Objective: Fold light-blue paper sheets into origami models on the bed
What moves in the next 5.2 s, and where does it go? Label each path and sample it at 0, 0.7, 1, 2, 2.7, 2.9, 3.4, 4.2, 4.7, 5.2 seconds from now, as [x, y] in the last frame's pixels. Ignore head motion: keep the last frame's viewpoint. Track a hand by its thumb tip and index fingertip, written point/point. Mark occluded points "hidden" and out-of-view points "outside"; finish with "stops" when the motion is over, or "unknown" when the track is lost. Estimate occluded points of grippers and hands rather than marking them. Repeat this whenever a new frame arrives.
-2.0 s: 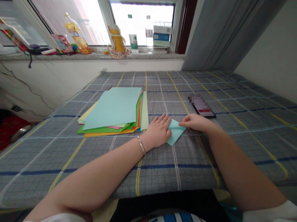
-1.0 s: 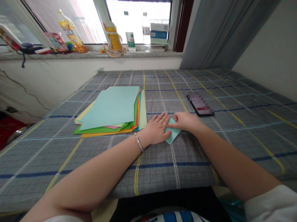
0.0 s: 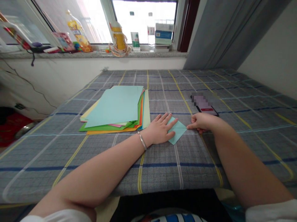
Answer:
folded light-blue origami paper: [176, 129] [174, 130] [172, 128] [170, 127] [170, 128] [170, 128] [172, 130] [171, 123] stops
left hand: [175, 133]/[177, 120] [173, 127]/[170, 115] [173, 125]/[167, 112] [159, 127]/[157, 110] [154, 127]/[157, 112] [153, 127]/[157, 113] [169, 129]/[165, 116] [169, 123]/[167, 116] [170, 122]/[166, 115] [168, 123]/[164, 115]
right hand: [186, 129]/[194, 127] [173, 124]/[178, 122] [172, 126]/[178, 121] [183, 129]/[190, 126] [187, 129]/[192, 126] [189, 129]/[192, 127] [179, 121]/[180, 125] [174, 123]/[173, 117] [174, 124]/[174, 114] [173, 123]/[171, 114]

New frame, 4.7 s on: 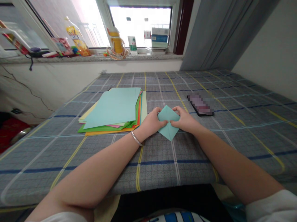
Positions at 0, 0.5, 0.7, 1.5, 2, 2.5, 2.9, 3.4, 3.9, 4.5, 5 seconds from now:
folded light-blue origami paper: [168, 123] [167, 122] [167, 121] [166, 121] [166, 120] [167, 120] [173, 113] [180, 107] [168, 123] stops
left hand: [167, 122]/[163, 115] [165, 122]/[161, 115] [166, 122]/[161, 115] [164, 121]/[159, 114] [163, 119]/[159, 113] [160, 121]/[160, 115] [160, 119]/[164, 120] [159, 116]/[161, 114] [161, 118]/[159, 114] [160, 115]/[158, 108] [162, 124]/[166, 117]
right hand: [171, 123]/[171, 113] [170, 123]/[168, 114] [172, 122]/[171, 113] [178, 121]/[174, 113] [171, 115]/[172, 116] [174, 114]/[178, 116] [181, 108]/[187, 110] [185, 107]/[189, 108] [172, 135]/[170, 126] [175, 115]/[174, 112] [179, 120]/[182, 120]

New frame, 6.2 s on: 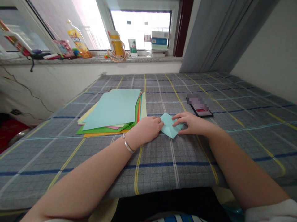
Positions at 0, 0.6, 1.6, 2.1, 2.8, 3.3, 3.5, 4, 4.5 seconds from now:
left hand: [159, 130]/[158, 129] [160, 122]/[156, 126] [161, 123]/[164, 118] [167, 128]/[165, 119] [160, 127]/[164, 121] [161, 127]/[164, 121] [158, 123]/[164, 122] [164, 125]/[166, 116] [161, 125]/[162, 115]
right hand: [179, 135]/[173, 128] [177, 123]/[179, 126] [174, 123]/[176, 125] [171, 125]/[169, 122] [171, 128]/[169, 122] [170, 125]/[171, 120] stops

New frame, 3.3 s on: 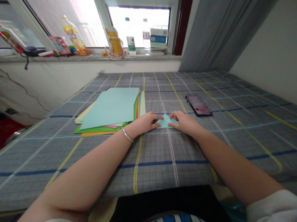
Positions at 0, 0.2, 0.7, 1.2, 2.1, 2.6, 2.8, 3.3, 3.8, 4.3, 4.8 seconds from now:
folded light-blue origami paper: [166, 123] [165, 123] [166, 122] [165, 122] [166, 121] [166, 121] [166, 121] [165, 122] [167, 122] [171, 123] [172, 123]
left hand: [160, 125]/[163, 119] [157, 122]/[163, 120] [164, 124]/[166, 115] [160, 124]/[161, 114] [154, 127]/[154, 123] [155, 126]/[151, 126] [155, 126]/[150, 127] [154, 124]/[152, 124] [159, 124]/[165, 118] [169, 126]/[169, 117] [173, 124]/[170, 114]
right hand: [169, 124]/[170, 119] [169, 124]/[171, 119] [170, 124]/[171, 119] [170, 123]/[172, 119] [170, 122]/[173, 120] [170, 123]/[177, 126] [170, 124]/[177, 126] [170, 123]/[176, 125] [171, 123]/[176, 124] [177, 125]/[184, 128] [178, 126]/[186, 128]

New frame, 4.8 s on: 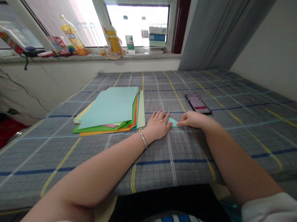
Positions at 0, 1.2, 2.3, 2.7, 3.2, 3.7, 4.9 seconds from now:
folded light-blue origami paper: [171, 122] [168, 122] [167, 121] [166, 122] [165, 121] [165, 121] [161, 121]
left hand: [172, 123]/[169, 113] [158, 126]/[164, 118] [164, 126]/[167, 116] [160, 127]/[164, 115] [154, 127]/[158, 112] [150, 127]/[152, 110] [149, 127]/[158, 112]
right hand: [177, 125]/[185, 127] [183, 128]/[188, 126] [167, 126]/[165, 111] [172, 126]/[169, 109] [176, 126]/[173, 109] [181, 126]/[175, 110] [168, 127]/[161, 118]

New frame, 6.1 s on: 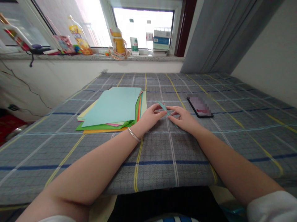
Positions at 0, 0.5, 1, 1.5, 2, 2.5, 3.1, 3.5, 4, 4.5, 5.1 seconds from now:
folded light-blue origami paper: [164, 109] [165, 111] [166, 110] [165, 110] [169, 110] [166, 113] [164, 114] [164, 115] [165, 117] [165, 118] [168, 120]
left hand: [167, 112]/[166, 105] [169, 107]/[166, 104] [170, 111]/[166, 102] [169, 111]/[165, 102] [166, 112]/[168, 101] [163, 113]/[166, 102] [161, 108]/[165, 107] [166, 110]/[163, 105] [166, 119]/[163, 108] [161, 121]/[168, 111] [161, 118]/[166, 112]
right hand: [168, 117]/[165, 108] [162, 114]/[161, 104] [166, 116]/[163, 101] [165, 115]/[162, 101] [172, 113]/[165, 100] [170, 114]/[165, 105] [173, 114]/[163, 107] [170, 115]/[163, 107] [168, 117]/[164, 110] [167, 120]/[161, 112] [174, 117]/[166, 112]

